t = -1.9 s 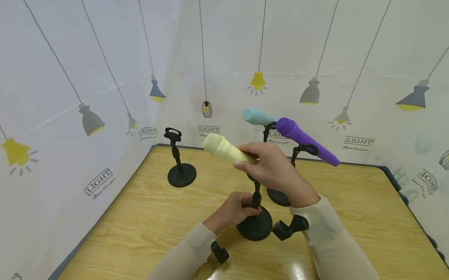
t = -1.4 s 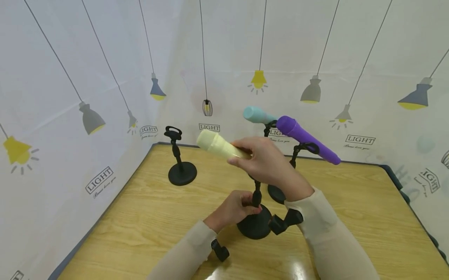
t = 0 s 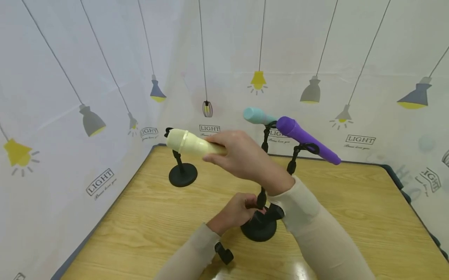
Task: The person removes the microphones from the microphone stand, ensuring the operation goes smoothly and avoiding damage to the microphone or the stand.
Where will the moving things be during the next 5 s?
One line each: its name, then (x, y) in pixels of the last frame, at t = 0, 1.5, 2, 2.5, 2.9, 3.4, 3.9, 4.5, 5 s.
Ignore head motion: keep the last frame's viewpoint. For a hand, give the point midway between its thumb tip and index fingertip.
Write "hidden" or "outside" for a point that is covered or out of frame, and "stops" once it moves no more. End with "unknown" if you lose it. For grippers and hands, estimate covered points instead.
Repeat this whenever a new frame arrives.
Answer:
pale yellow microphone: (206, 148) (240, 152) (264, 157) (291, 160) (308, 171) (321, 192) (331, 215) (334, 236) (333, 240)
right hand: (204, 151) (236, 154) (259, 158) (284, 160) (300, 168) (311, 185) (320, 199) (324, 213) (323, 217)

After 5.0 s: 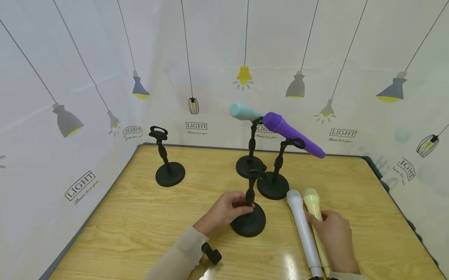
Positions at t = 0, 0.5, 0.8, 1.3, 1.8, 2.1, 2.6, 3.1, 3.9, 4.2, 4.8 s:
right hand: (309, 210) (306, 214) (306, 214) (309, 208) (282, 192) (257, 189) (245, 189) stops

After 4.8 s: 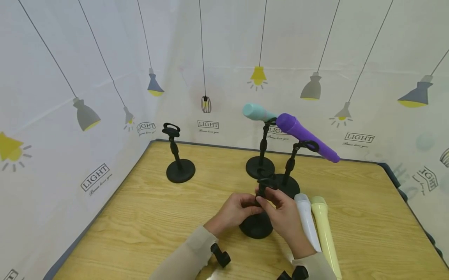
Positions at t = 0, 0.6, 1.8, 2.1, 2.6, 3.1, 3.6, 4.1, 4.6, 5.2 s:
black microphone stand: (259, 205) (249, 200) (216, 170) (211, 164) (206, 160) stops
left hand: (262, 203) (253, 198) (221, 171) (217, 166) (211, 161) (210, 161) (201, 162) (229, 172) (253, 174) (277, 173)
right hand: (256, 191) (253, 188) (227, 179) (223, 179) (219, 179) (220, 180) (230, 179) (252, 172) (275, 172) (296, 173)

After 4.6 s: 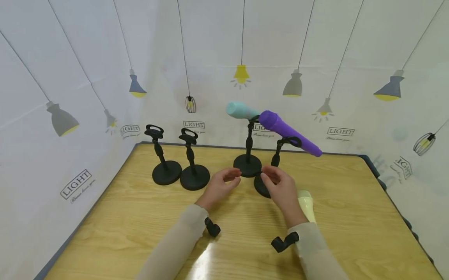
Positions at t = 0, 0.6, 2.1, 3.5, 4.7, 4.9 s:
purple microphone: (290, 133) (290, 133) (282, 138) (262, 160) (257, 164) (253, 161)
black microphone stand: (274, 164) (274, 164) (268, 170) (251, 192) (249, 198) (249, 198)
left hand: (240, 172) (264, 170) (269, 173) (254, 195) (253, 203) (253, 203)
right hand: (261, 169) (282, 169) (288, 172) (259, 156) (249, 162) (246, 160)

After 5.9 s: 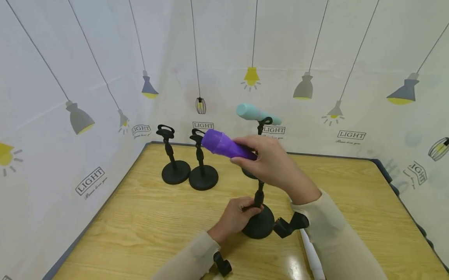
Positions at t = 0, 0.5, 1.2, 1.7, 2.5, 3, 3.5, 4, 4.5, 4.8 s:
purple microphone: (240, 152) (228, 148) (217, 145) (241, 146) (291, 153) (314, 171) (330, 194) (339, 219) (340, 232) (341, 237)
right hand: (233, 151) (221, 148) (212, 146) (233, 147) (277, 148) (299, 160) (315, 177) (327, 194) (330, 205) (331, 210)

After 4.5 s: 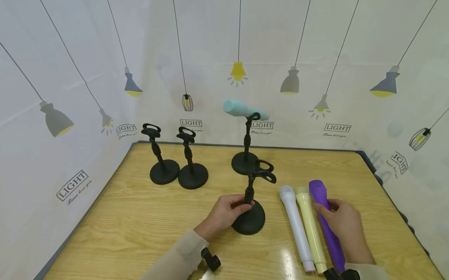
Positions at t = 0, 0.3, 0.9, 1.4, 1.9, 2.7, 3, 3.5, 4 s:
right hand: (318, 198) (319, 203) (318, 207) (323, 205) (285, 194) (246, 188) (244, 187) (246, 187) (241, 186)

